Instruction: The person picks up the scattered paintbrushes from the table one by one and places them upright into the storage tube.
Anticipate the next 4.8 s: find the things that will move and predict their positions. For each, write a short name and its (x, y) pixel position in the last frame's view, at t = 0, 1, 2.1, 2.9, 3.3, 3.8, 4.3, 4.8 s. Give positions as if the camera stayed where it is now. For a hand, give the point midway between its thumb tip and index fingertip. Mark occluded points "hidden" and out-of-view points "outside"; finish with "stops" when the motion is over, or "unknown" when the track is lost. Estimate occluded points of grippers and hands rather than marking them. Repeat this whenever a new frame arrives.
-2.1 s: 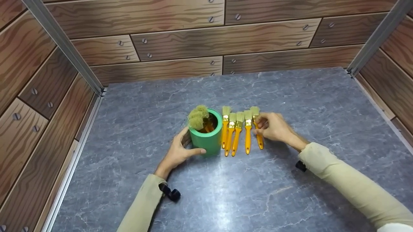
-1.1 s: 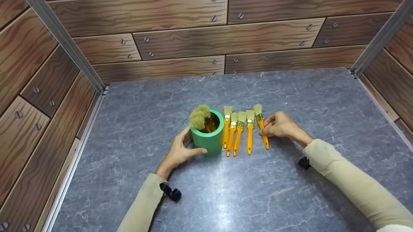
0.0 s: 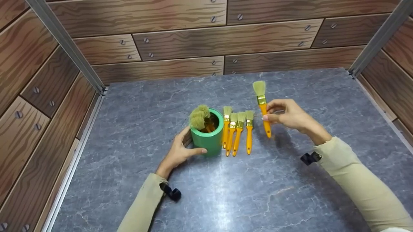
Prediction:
orange-handled paintbrush: (263, 110) (250, 95) (219, 97) (208, 120) hidden hidden hidden hidden
right hand: (268, 119) (254, 108) (224, 110) (216, 121) (219, 120) (232, 120) (243, 125) (249, 133)

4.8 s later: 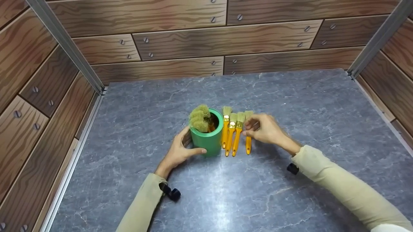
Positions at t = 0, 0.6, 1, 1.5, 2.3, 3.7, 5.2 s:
orange-handled paintbrush: (248, 132) (249, 132) (251, 132) (251, 131) (254, 130) (249, 100) (224, 94)
right hand: (249, 133) (252, 138) (255, 138) (256, 138) (258, 136) (252, 113) (228, 107)

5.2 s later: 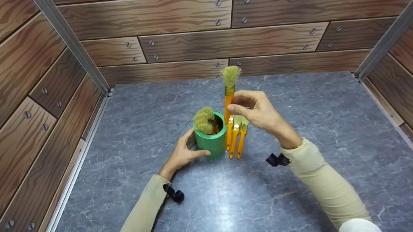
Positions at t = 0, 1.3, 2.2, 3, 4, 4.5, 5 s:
orange-handled paintbrush: (228, 97) (217, 112) hidden hidden hidden hidden hidden
right hand: (233, 110) (223, 122) (224, 124) (238, 128) (246, 139) (247, 141) (255, 139)

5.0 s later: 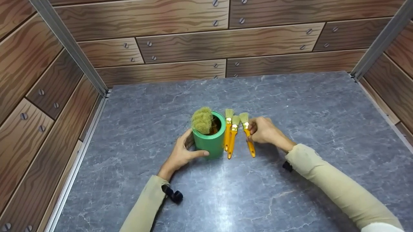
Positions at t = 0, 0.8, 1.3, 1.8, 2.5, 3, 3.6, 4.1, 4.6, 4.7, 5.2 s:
orange-handled paintbrush: (248, 135) (249, 133) (251, 132) (251, 127) (251, 115) (251, 105) (243, 102) (235, 102) (227, 100) (225, 101) (218, 105)
right hand: (253, 139) (255, 137) (258, 136) (256, 132) (256, 122) (255, 113) (247, 111) (240, 110) (232, 109) (230, 110) (223, 114)

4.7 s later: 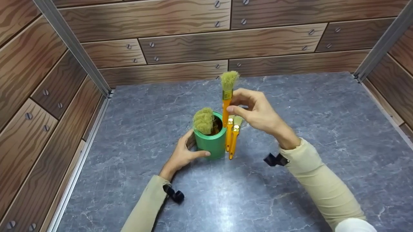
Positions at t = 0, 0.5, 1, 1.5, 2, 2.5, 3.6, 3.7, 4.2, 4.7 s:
orange-handled paintbrush: (226, 101) (219, 106) (218, 115) (217, 118) (217, 118) (215, 127) stops
right hand: (231, 110) (224, 114) (222, 121) (222, 124) (223, 125) (222, 124) (235, 127) (236, 128) (239, 137) (240, 142)

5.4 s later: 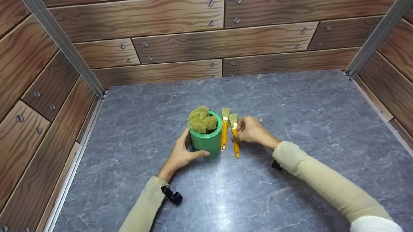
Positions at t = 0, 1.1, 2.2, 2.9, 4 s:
orange-handled paintbrush: (235, 135) (238, 132) (238, 108) (234, 101) (223, 96)
right hand: (240, 139) (244, 135) (243, 113) (240, 107) (228, 103)

